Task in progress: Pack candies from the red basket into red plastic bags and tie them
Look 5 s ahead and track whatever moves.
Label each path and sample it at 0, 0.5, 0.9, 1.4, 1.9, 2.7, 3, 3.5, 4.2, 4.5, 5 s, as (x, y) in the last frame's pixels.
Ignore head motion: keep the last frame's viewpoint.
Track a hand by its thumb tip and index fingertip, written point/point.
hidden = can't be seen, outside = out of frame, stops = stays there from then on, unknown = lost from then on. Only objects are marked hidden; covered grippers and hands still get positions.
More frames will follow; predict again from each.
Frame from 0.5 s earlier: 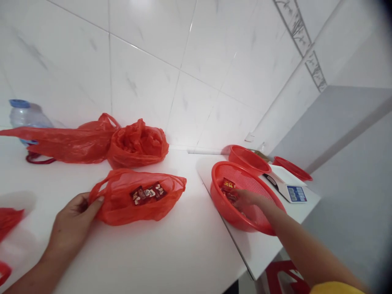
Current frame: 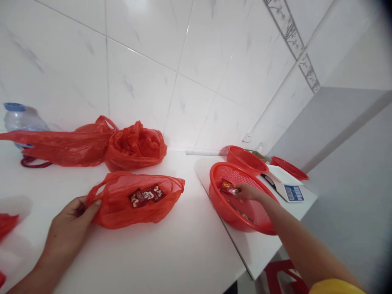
red plastic bag: (137, 200) (139, 200) (132, 208) (136, 206) (140, 206) (132, 189) (132, 189) (143, 189) (148, 192) (147, 193) (142, 202)
red and orange wrapped candies: (232, 191) (197, 178) (145, 195) (146, 204) (146, 204) hidden hidden hidden hidden hidden hidden
left hand: (101, 199)/(101, 201) (101, 200)/(100, 202) (102, 202)/(101, 202) (103, 202)/(102, 203) (106, 202)/(102, 207) (87, 191)/(77, 164) (104, 210)/(99, 179) (125, 181)/(128, 173) (135, 177)/(144, 175) (133, 180)/(137, 179) (129, 182)/(130, 183)
right hand: (238, 196)/(239, 196) (195, 178)/(194, 177) (147, 193)/(140, 193) (176, 188)/(176, 190) (177, 194)/(179, 199) (199, 161)/(198, 157) (174, 178)/(183, 167) (168, 174)/(165, 170) (163, 171)/(163, 176) (164, 175)/(164, 175) (156, 173)/(144, 181)

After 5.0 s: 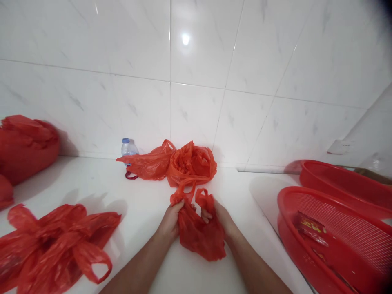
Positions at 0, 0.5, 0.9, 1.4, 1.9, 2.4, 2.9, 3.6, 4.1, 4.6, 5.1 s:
red plastic bag: (200, 228) (202, 232) (204, 232) (203, 230) (201, 230) (208, 230) (209, 230) (220, 241) (138, 211) (95, 226) (50, 241)
left hand: (186, 200)/(187, 201) (201, 208)/(197, 195) (198, 205)/(202, 205) (192, 201)/(192, 200) (194, 203)/(194, 206) (201, 212)/(200, 214) (227, 273)/(233, 289) (227, 262)/(224, 222) (122, 218)/(136, 199) unknown
right hand: (211, 195)/(199, 202) (201, 205)/(203, 209) (203, 203)/(205, 204) (209, 199)/(206, 208) (205, 207)/(202, 204) (216, 202)/(211, 196) stops

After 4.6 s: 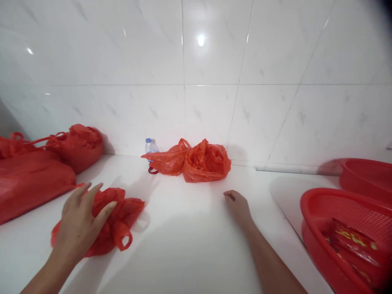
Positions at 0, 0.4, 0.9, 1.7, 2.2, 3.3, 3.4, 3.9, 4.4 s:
red plastic bag: (128, 207) (98, 214) stops
red plastic bag: hidden hidden (212, 154) (208, 210) (203, 198) (207, 202) (208, 203) (207, 210) (203, 203)
right hand: (228, 197)/(225, 195) (229, 197)/(225, 195) (229, 195)/(225, 194) (213, 204)/(214, 204) (236, 191)/(237, 196) (235, 195)/(238, 195) (241, 194)/(242, 194) (230, 195)/(233, 189) (199, 220)/(203, 222)

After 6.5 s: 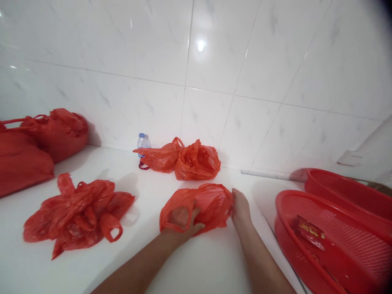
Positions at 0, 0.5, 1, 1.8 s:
red plastic bag: (198, 208) (201, 219) stops
left hand: (196, 220)/(198, 211) (191, 203)/(192, 200) (195, 198)/(197, 203) (200, 213)/(193, 200)
right hand: (234, 189)/(233, 190) (205, 219)/(207, 209) (210, 231)/(207, 206) (230, 202)/(221, 199)

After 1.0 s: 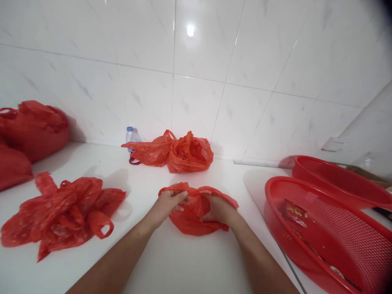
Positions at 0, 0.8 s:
left hand: (187, 190)/(189, 195) (193, 204)/(186, 192)
right hand: (203, 220)/(200, 197) (222, 191)/(214, 189)

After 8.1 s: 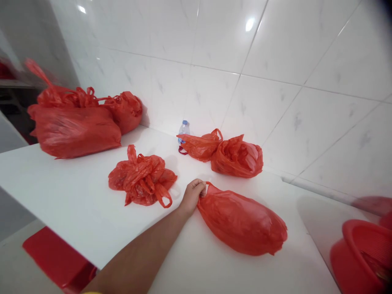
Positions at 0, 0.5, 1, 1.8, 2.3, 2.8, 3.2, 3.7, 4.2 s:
dark red wrapped candies: hidden hidden outside (245, 211) (241, 210) stops
left hand: (205, 183)/(205, 191) (206, 184)/(205, 191) (211, 182)/(211, 183) (218, 191)/(219, 185) stops

